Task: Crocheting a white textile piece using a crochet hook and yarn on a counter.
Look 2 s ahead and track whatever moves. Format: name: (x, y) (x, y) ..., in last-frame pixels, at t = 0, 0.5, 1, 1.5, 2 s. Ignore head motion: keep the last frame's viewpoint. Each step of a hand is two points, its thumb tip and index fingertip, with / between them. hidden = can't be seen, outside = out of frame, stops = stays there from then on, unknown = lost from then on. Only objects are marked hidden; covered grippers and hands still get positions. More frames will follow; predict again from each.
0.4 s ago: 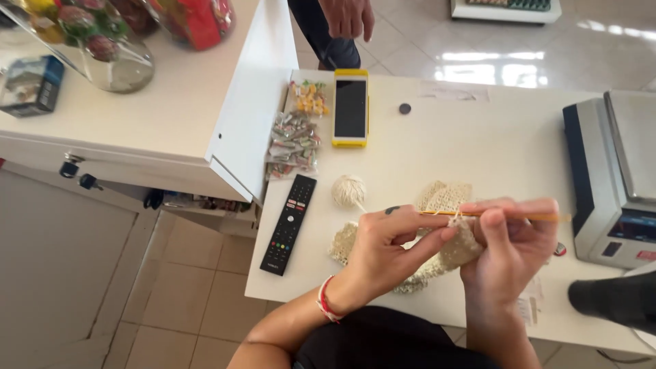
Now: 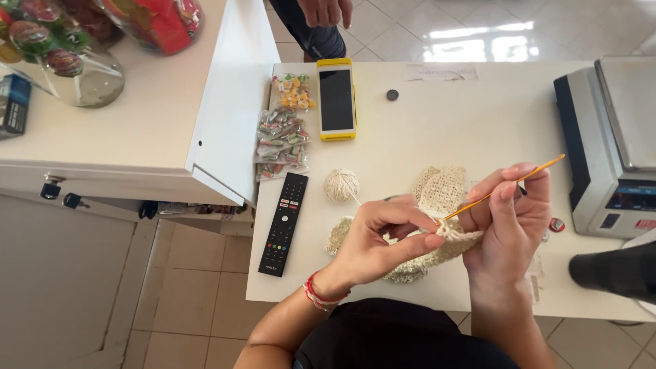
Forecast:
orange crochet hook: (502, 188) (490, 195) (484, 214) (461, 251) (508, 304)
cream crocheted textile piece: (430, 236) (433, 242) (442, 260) (421, 271) (463, 302)
left hand: (438, 240)/(436, 234) (431, 244)/(436, 233) (459, 250)/(450, 229) (431, 227)/(428, 223) (482, 286)/(504, 273)
right hand: (509, 182)/(508, 178) (501, 181)/(504, 179) (484, 201)/(503, 215) (440, 242)/(458, 247) (483, 283)/(496, 288)

